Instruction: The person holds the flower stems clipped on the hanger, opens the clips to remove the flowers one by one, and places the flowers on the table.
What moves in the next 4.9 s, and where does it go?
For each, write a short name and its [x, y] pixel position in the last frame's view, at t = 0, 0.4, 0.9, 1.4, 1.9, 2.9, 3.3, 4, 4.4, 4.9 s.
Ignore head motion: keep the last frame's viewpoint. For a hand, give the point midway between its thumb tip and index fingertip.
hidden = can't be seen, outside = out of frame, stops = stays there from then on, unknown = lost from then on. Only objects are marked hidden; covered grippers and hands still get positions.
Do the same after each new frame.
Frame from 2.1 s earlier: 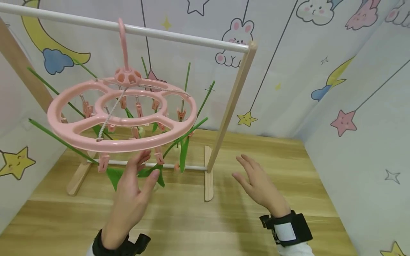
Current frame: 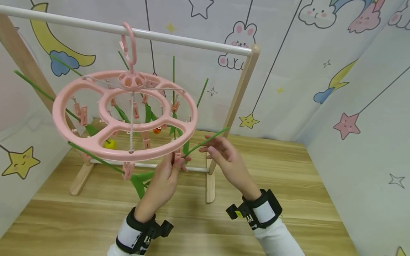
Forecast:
cream white tulip: [183, 156] [180, 156] [184, 154] [183, 155] [181, 156] [180, 158] [199, 157] [233, 147] [241, 149] [247, 155]
left hand: [182, 156] [177, 155] [179, 152] [179, 153] [176, 151] [174, 150] [172, 151] [170, 151] stops
right hand: [203, 142] [206, 142] [210, 139] [208, 135] [199, 139] [193, 144] [215, 136] [247, 118] [248, 117] [249, 121]

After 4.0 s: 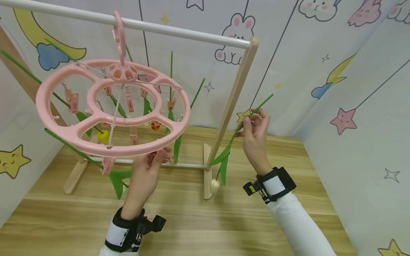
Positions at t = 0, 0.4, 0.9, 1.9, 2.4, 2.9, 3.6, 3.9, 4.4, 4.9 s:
cream white tulip: [231, 144] [239, 147] [247, 155] [253, 173] [253, 174] [251, 176] [249, 182] stops
left hand: [165, 149] [164, 150] [164, 152] [164, 155] [162, 155] [161, 155] stops
right hand: [244, 114] [245, 113] [246, 117] [241, 135] [243, 138] [242, 145] [240, 154] [239, 157] stops

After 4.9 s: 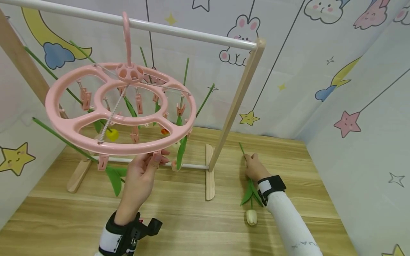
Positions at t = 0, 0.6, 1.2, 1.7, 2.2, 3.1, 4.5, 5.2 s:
cream white tulip: [250, 183] [248, 170] stops
pale pink tulip: [185, 137] [185, 137] [185, 137] [185, 137] [187, 146] [178, 153] [176, 158] [176, 153]
left hand: [162, 152] [159, 151] [155, 150] [152, 148] [154, 151] [164, 147] [174, 153] [172, 149]
right hand: [242, 160] [226, 166] [194, 144] [192, 130] [187, 141] [176, 156] [194, 139] [196, 136]

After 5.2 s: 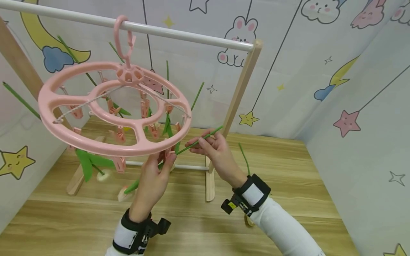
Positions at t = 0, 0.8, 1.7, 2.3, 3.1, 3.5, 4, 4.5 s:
pale pink tulip: [176, 155] [176, 155] [176, 155] [174, 157] [172, 163] [172, 164] [195, 163] [208, 163]
left hand: [172, 151] [174, 151] [173, 150] [170, 150] [168, 152] [168, 151] [167, 158] [163, 156]
right hand: [196, 138] [197, 137] [196, 134] [190, 137] [195, 136] [199, 135] [217, 133] [230, 130]

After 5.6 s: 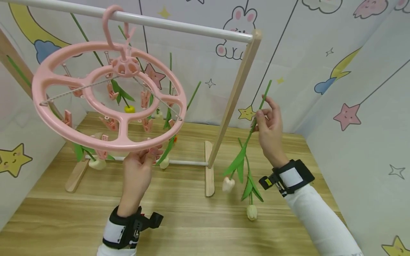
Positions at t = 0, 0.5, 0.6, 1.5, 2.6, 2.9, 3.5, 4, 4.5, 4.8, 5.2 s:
pale pink tulip: [246, 143] [259, 144] [261, 146] [266, 171] [257, 179] [257, 181] [254, 181] [253, 181] [254, 188] stops
right hand: [256, 103] [265, 104] [265, 106] [256, 133] [249, 148] [246, 152] [245, 156] [245, 157] [244, 150] [237, 150] [228, 151]

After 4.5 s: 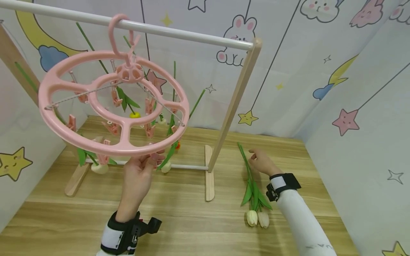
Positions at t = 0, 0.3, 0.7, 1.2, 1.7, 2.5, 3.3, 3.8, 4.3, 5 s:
pink round clip hanger: [117, 100] [116, 100] [117, 103] [119, 105] [118, 107] [117, 109] [118, 108] [118, 108] [116, 104] [114, 102]
white tulip: [178, 138] [178, 138] [178, 138] [178, 138] [178, 138] [183, 153] [183, 156] [181, 155] [175, 156] [175, 154]
right hand: [244, 154] [237, 154] [228, 154] [211, 159] [191, 143] [179, 150] [174, 163] [182, 160] [189, 145] [190, 138]

